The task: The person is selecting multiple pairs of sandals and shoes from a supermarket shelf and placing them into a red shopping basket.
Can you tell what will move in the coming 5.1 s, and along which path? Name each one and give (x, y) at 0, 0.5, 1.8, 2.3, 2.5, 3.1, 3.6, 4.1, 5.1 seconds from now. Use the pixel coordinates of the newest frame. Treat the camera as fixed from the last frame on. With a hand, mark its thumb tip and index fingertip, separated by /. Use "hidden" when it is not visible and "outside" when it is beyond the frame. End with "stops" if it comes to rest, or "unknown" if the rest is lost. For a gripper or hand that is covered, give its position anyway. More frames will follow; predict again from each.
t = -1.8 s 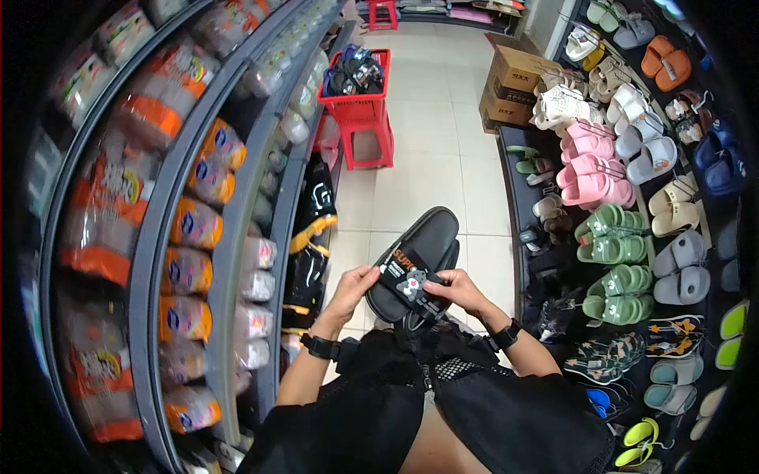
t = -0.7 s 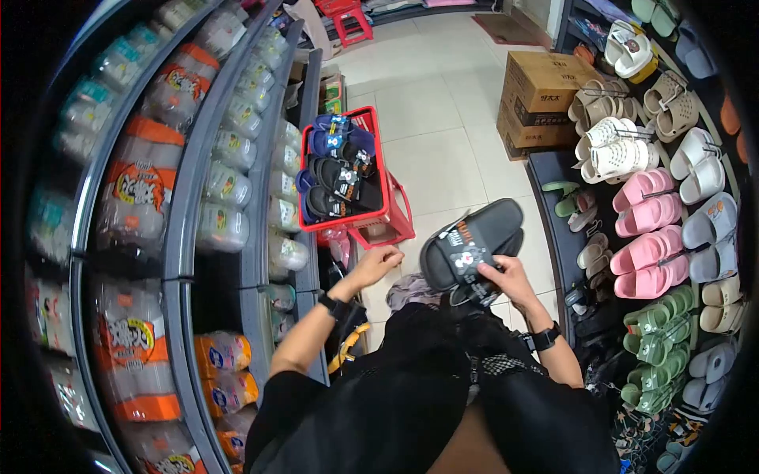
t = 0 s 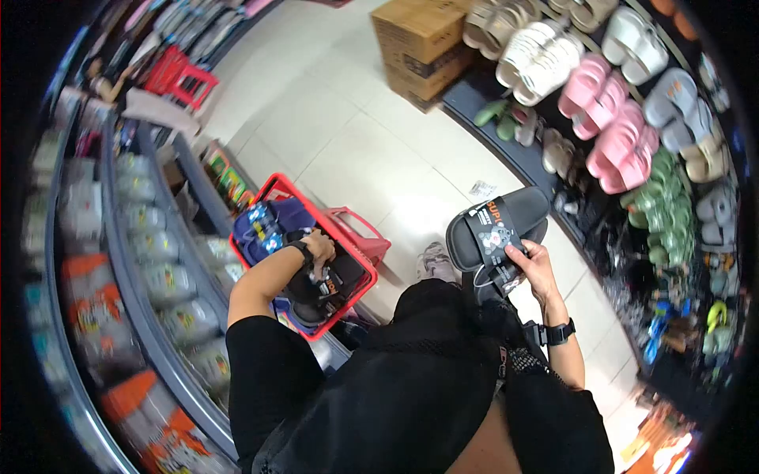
pair of black bear slides: (496, 237) (518, 233) (621, 357) (651, 386) (661, 391) (652, 430) (652, 444) (674, 427) (697, 402)
pair of black bear slides: (320, 282) (312, 278) (498, 274) (634, 300) (657, 316) (672, 374) (673, 395) (680, 385) (687, 386)
left hand: (315, 277)/(328, 259) (313, 268)/(327, 256) (540, 295)/(529, 290) (658, 312)/(654, 306) (675, 328)/(672, 324) (683, 383)/(681, 383) (683, 398)/(681, 399) (690, 387)/(688, 389) (695, 389)/(694, 390)
right hand: (508, 245)/(509, 254) (518, 244)/(514, 248) (613, 343)/(609, 343) (639, 383)/(637, 380) (650, 391)/(648, 387) (642, 433)/(642, 431) (645, 444)/(644, 443) (668, 428)/(666, 429) (692, 402)/(692, 401)

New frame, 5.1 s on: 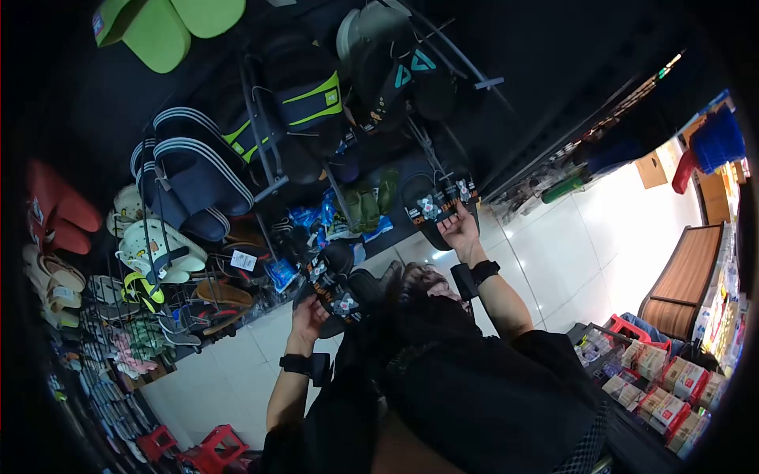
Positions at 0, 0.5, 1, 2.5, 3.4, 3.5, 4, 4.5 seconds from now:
pair of black bear slides: (440, 201) (428, 160) (406, 137) (412, 137) (412, 137) (412, 137) (412, 137) hidden
pair of black bear slides: (333, 288) (341, 283) (342, 300) (432, 246) (454, 241) (456, 229) (449, 193) (432, 166)
left hand: (312, 291)/(321, 290) (324, 290)/(325, 292) (327, 308)/(328, 309) (432, 272)/(436, 267) (448, 254)/(462, 246) (443, 247)/(452, 236) (368, 290)/(370, 277) (366, 292)/(361, 273)
right hand: (459, 198)/(453, 201) (453, 154)/(448, 165) (441, 129)/(424, 137) (433, 239)/(434, 267) (468, 226)/(466, 238) (466, 224)/(467, 232) (465, 191)/(469, 199) (447, 166)/(446, 169)

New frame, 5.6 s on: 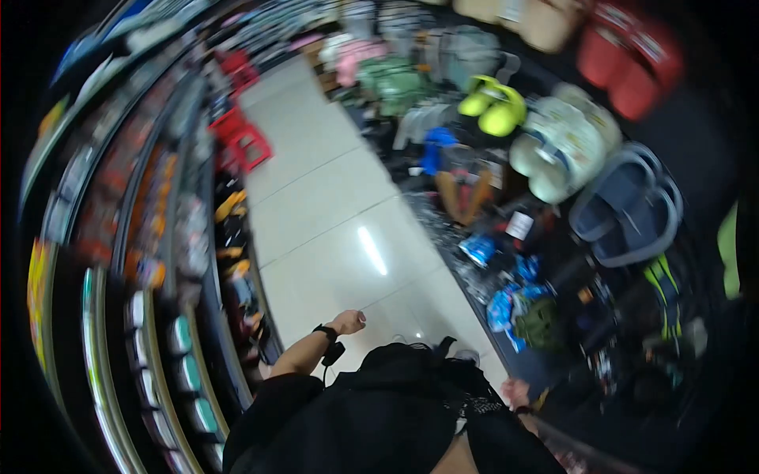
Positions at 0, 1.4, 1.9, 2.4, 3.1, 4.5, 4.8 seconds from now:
pair of black bear slides: hidden (222, 111) (222, 111) (222, 111) (222, 110) (250, 77) (259, 76)
left hand: (363, 321)/(363, 316) (247, 226)/(247, 230) (221, 162)/(223, 165) (212, 147)/(213, 148) (204, 111)/(205, 112) (225, 81)/(229, 79) (225, 78)/(229, 76)
right hand: (514, 373)/(512, 375) (298, 151)/(301, 154) (290, 132)/(292, 135) (264, 104)/(266, 104) (216, 95)/(222, 97) (244, 63)/(243, 64) (252, 62)/(251, 64)

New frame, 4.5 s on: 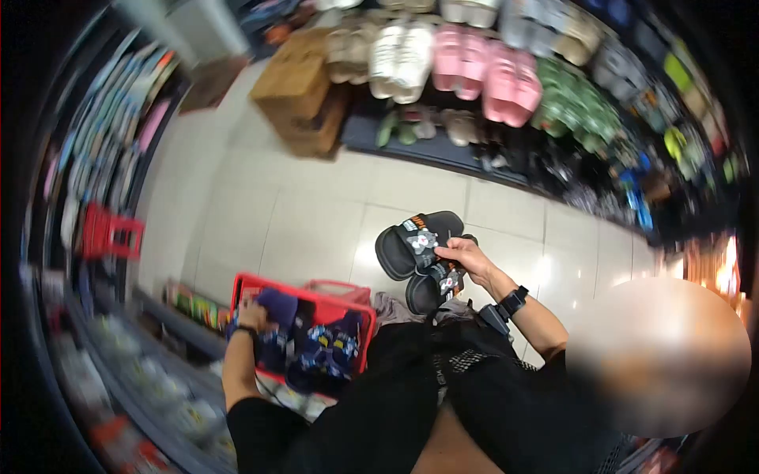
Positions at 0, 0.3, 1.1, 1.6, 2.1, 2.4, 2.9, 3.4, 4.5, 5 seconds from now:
pair of black bear slides: (425, 258) (485, 235) (617, 264) (647, 291) (659, 303) (680, 293) (699, 252) (706, 229) (707, 213) (703, 215)
pair of blue cartoon slides: (270, 326) (275, 319) (481, 210) (572, 185) (633, 198) (647, 205) (648, 206) (669, 212) (683, 234) (686, 226)
left hand: (277, 328)/(264, 312) (289, 328)/(269, 309) (517, 192)/(510, 201) (596, 176)/(593, 179) (649, 194)/(648, 196) (663, 200)/(661, 202) (661, 205)/(661, 207) (680, 208)/(681, 211) (695, 226)/(691, 226) (696, 221)/(696, 222)
right hand: (437, 248)/(449, 252) (515, 226)/(522, 233) (643, 266)/(641, 273) (665, 293)/(664, 292) (676, 305)/(675, 304) (692, 293)/(691, 292) (710, 254)/(708, 253) (714, 230)/(714, 229) (715, 216)/(716, 218) (712, 216)/(710, 215)

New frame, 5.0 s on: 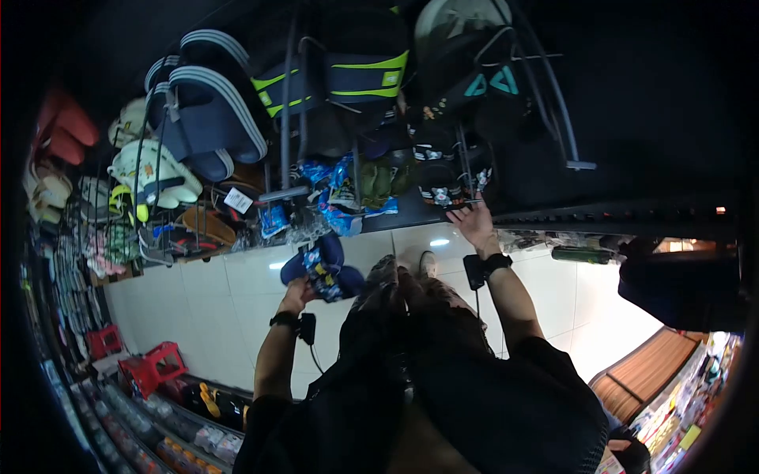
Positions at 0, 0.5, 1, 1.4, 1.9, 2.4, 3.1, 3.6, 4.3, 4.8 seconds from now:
pair of blue cartoon slides: (321, 271) (362, 235) (373, 227) (373, 221) (361, 166) (370, 166) (370, 166) hidden hidden hidden
left hand: (305, 271)/(308, 276) (337, 247)/(346, 247) (353, 244)/(358, 246) (358, 238)/(364, 239) (346, 179)/(359, 180) (329, 207)/(335, 195) (333, 427)/(337, 423) (300, 428)/(302, 424) (246, 430)/(247, 428) (198, 428)/(199, 427)
right hand: (479, 191)/(465, 190) (441, 226)/(436, 227) (400, 238)/(398, 238) (406, 234)/(404, 235) (447, 234)/(444, 236) (438, 246)/(437, 246) (299, 347)/(302, 345) (266, 328)/(269, 326) (184, 372)/(187, 369) (169, 367)/(171, 366)

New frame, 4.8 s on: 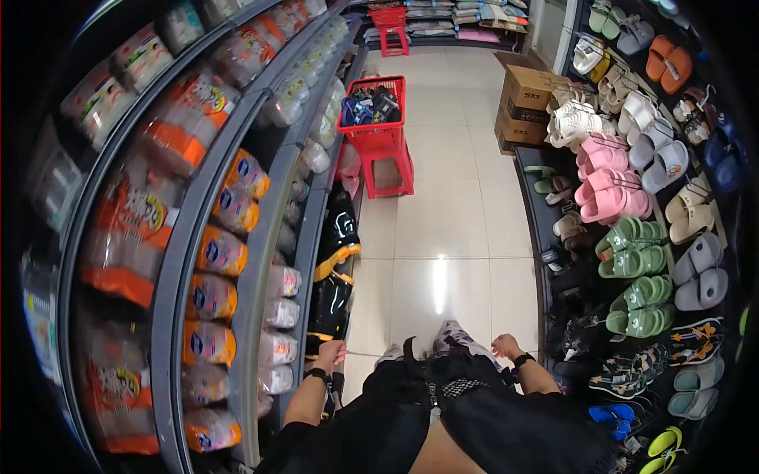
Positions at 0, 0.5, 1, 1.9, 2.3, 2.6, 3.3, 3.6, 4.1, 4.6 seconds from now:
pair of blue cartoon slides: (355, 114) (355, 114) (355, 114) (355, 114) (353, 116) (352, 116) (363, 94) (393, 65) (543, 143) (597, 314)
pair of blue cartoon slides: (369, 117) (369, 117) (369, 117) (375, 109) (378, 83) (385, 65) (476, 83) (546, 144) (570, 292) (512, 435)
left hand: (341, 340)/(343, 342) (351, 219)/(353, 222) (349, 125)/(351, 128) (357, 94)/(352, 94) (357, 92)/(351, 92) (364, 92)/(355, 93) (371, 82)/(371, 81) (403, 61)/(401, 61) (552, 134)/(550, 134) (614, 316)/(615, 318)
right hand: (494, 341)/(492, 343) (476, 204)/(477, 209) (390, 100)/(390, 103) (379, 100)/(379, 106) (385, 75)/(382, 78) (394, 58)/(391, 59) (485, 81)/(485, 83) (552, 147)/(553, 146) (569, 299)/(572, 300) (514, 440)/(507, 444)

